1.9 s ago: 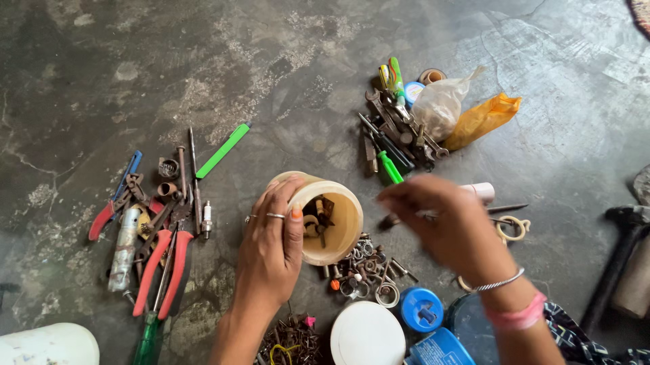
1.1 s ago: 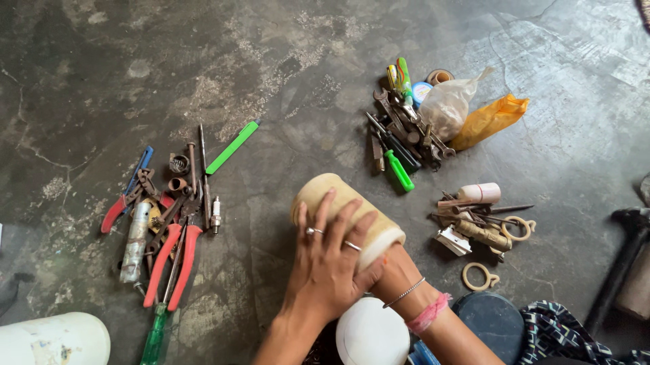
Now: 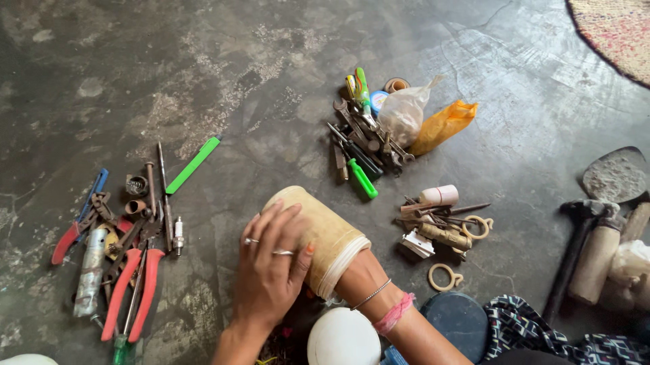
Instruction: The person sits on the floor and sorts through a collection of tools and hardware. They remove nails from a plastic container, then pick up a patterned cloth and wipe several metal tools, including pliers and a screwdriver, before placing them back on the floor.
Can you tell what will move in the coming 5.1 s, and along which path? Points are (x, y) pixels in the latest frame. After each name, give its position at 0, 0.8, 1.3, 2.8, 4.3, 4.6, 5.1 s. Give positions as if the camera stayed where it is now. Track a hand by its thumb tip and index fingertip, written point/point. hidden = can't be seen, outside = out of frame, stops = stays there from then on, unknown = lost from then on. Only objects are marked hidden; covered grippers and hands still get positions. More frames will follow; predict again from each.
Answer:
beige plastic jar: (317, 240) (314, 240) (315, 238) (324, 230) (292, 222) (296, 237) (314, 233)
white U-shaped pipe clip: hidden hidden hidden (445, 208) (411, 207) stops
left hand: (312, 244)/(302, 213) (308, 242)/(306, 218) (303, 240)/(300, 214) (356, 269)/(299, 205) (329, 256)/(300, 193) (308, 245)/(303, 204) (353, 265)/(333, 212)
right hand: (315, 275)/(304, 256) (310, 274)/(299, 249) (318, 260)/(303, 240) (443, 218)/(440, 196) (344, 244)/(315, 235) (345, 254)/(317, 248) (324, 271)/(310, 252)

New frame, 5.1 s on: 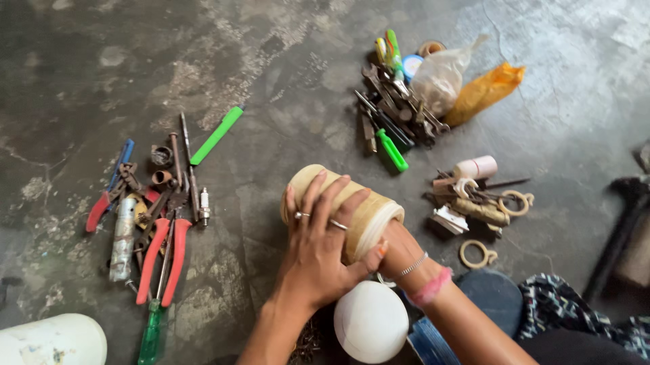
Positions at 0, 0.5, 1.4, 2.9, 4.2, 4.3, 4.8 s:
beige plastic jar: (342, 213) (349, 220) (335, 218) (352, 217) (358, 207) (357, 207) (350, 207)
small white cylinder with red stripe: (475, 167) (475, 167) (475, 167) (475, 167) (475, 167) (475, 167) (487, 153)
long rusty bolt: hidden hidden hidden (511, 159) (576, 139) (590, 135) (590, 135)
left hand: (384, 247)/(362, 191) (389, 256)/(370, 196) (367, 228)/(325, 179) (352, 224)/(326, 174) (354, 214)/(330, 166) stops
right hand: (348, 252)/(333, 231) (339, 251)/(321, 225) (369, 243)/(355, 203) (509, 204)/(490, 184) (560, 138)/(582, 136) (555, 132)/(578, 126) (479, 149)/(481, 142)

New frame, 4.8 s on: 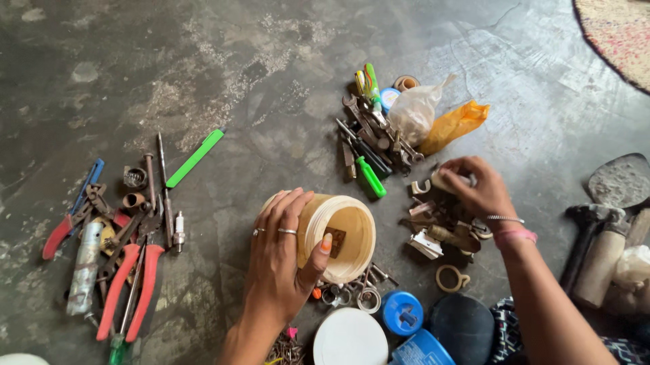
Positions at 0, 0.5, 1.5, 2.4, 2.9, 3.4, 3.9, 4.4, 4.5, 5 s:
beige plastic jar: (323, 234) (317, 244) (337, 235) (336, 240) (328, 237) (327, 233) (312, 230) (319, 236) (321, 237) (325, 245)
small white cylinder with red stripe: (450, 180) (436, 212) (462, 203) stops
small off-white pipe sleeve: hidden hidden hidden hidden hidden hidden (446, 218) (431, 222) stops
left hand: (328, 243)/(304, 193) (306, 243)/(302, 202) (345, 254)/(326, 204) (361, 264)/(331, 206) (349, 257)/(314, 201) (330, 248)/(300, 198) (284, 233)/(279, 197) (292, 236)/(285, 199) (299, 239)/(288, 199) (307, 242)/(303, 205)
right hand: (443, 173)/(446, 166) (425, 220)/(422, 198) (333, 277)/(330, 269) (328, 270)/(319, 240) (333, 259)/(321, 232) (331, 263)/(325, 239) (449, 223)/(448, 212) (441, 189)/(439, 175) (422, 197)/(413, 180) (382, 258)/(362, 244)

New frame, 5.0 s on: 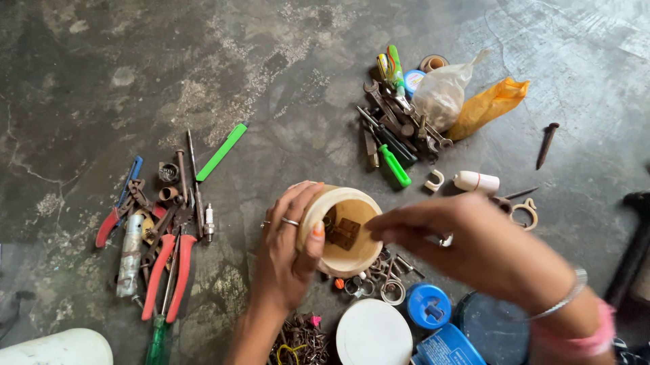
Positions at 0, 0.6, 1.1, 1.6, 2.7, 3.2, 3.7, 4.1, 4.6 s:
beige plastic jar: (335, 228) (344, 228) (348, 231) (351, 229) (333, 218) (333, 223) (339, 224) (344, 224) (348, 225)
left hand: (314, 224)/(315, 188) (374, 256)/(356, 203) (387, 268)/(370, 210) (387, 268)/(372, 211) (331, 229)/(317, 180) (338, 235)/(321, 185) (308, 226)/(315, 183) (368, 251)/(341, 193) (378, 257)/(350, 197)
right hand: (391, 242)/(372, 226) (340, 258)/(323, 230) (328, 254)/(313, 218) (334, 255)/(320, 221) (373, 245)/(366, 223) (468, 207)/(466, 198) (446, 205)/(430, 189) (352, 254)/(344, 240) (354, 256)/(337, 232)

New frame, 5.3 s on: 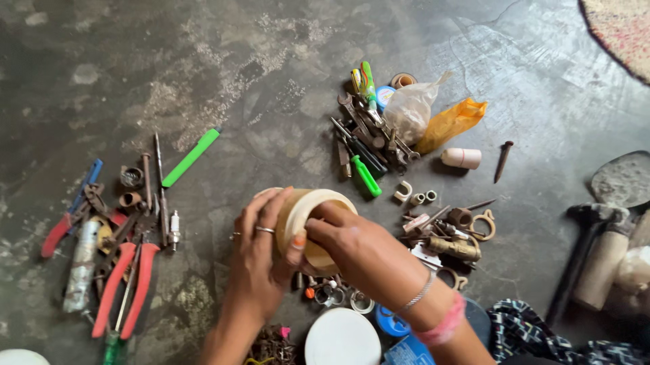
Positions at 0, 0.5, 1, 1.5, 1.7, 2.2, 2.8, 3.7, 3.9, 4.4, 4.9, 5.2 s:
beige plastic jar: (308, 226) (308, 232) (306, 230) (305, 231) (304, 231) (304, 232) (309, 236) (313, 235) (309, 234) (307, 239) (303, 238) (300, 239)
small white cylinder with red stripe: (461, 158) (461, 158) (449, 176) (466, 189) (462, 193) stops
left hand: (298, 238)/(283, 190) (300, 238)/(285, 193) (302, 237)/(286, 191) (285, 235)/(276, 190) (279, 233)/(275, 190) (305, 247)/(293, 195) (340, 274)/(316, 211) (337, 258)/(308, 203) (333, 252)/(306, 200) (326, 255)/(301, 202) (281, 242)/(280, 197) (273, 244)/(278, 196)
right hand: (322, 256)/(302, 234) (442, 201)/(437, 183) (443, 186)/(459, 154) (458, 189)/(467, 176) (455, 183)/(461, 167) (335, 265)/(322, 258) (304, 262)/(292, 234) (322, 262)/(306, 240) (346, 268)/(347, 259) (454, 221)/(461, 213) (445, 209)/(445, 199) (363, 262)/(344, 246)

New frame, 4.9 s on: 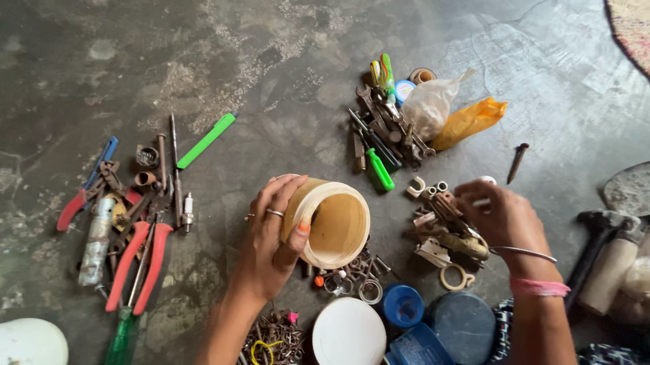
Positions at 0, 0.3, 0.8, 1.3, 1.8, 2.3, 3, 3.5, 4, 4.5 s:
beige plastic jar: (323, 221) (321, 221) (332, 223) (338, 234) (339, 232) (342, 234) (333, 223) (331, 232) (339, 227) (338, 226)
left hand: (304, 223)/(299, 180) (297, 225)/(299, 179) (359, 265)/(335, 200) (369, 277)/(348, 211) (370, 277)/(349, 208) (372, 279)/(352, 212) (342, 243)/(315, 187) (322, 240)/(313, 189) (322, 233)/(314, 186) (370, 272)/(350, 206)
right hand: (460, 202)/(460, 192) (383, 247)/(365, 230) (334, 269)/(321, 248) (309, 269)/(295, 229) (310, 262)/(298, 228) (304, 259)/(291, 220) (353, 254)/(363, 240) (456, 232)/(464, 223) (433, 235)/(419, 221) (316, 258)/(301, 225)

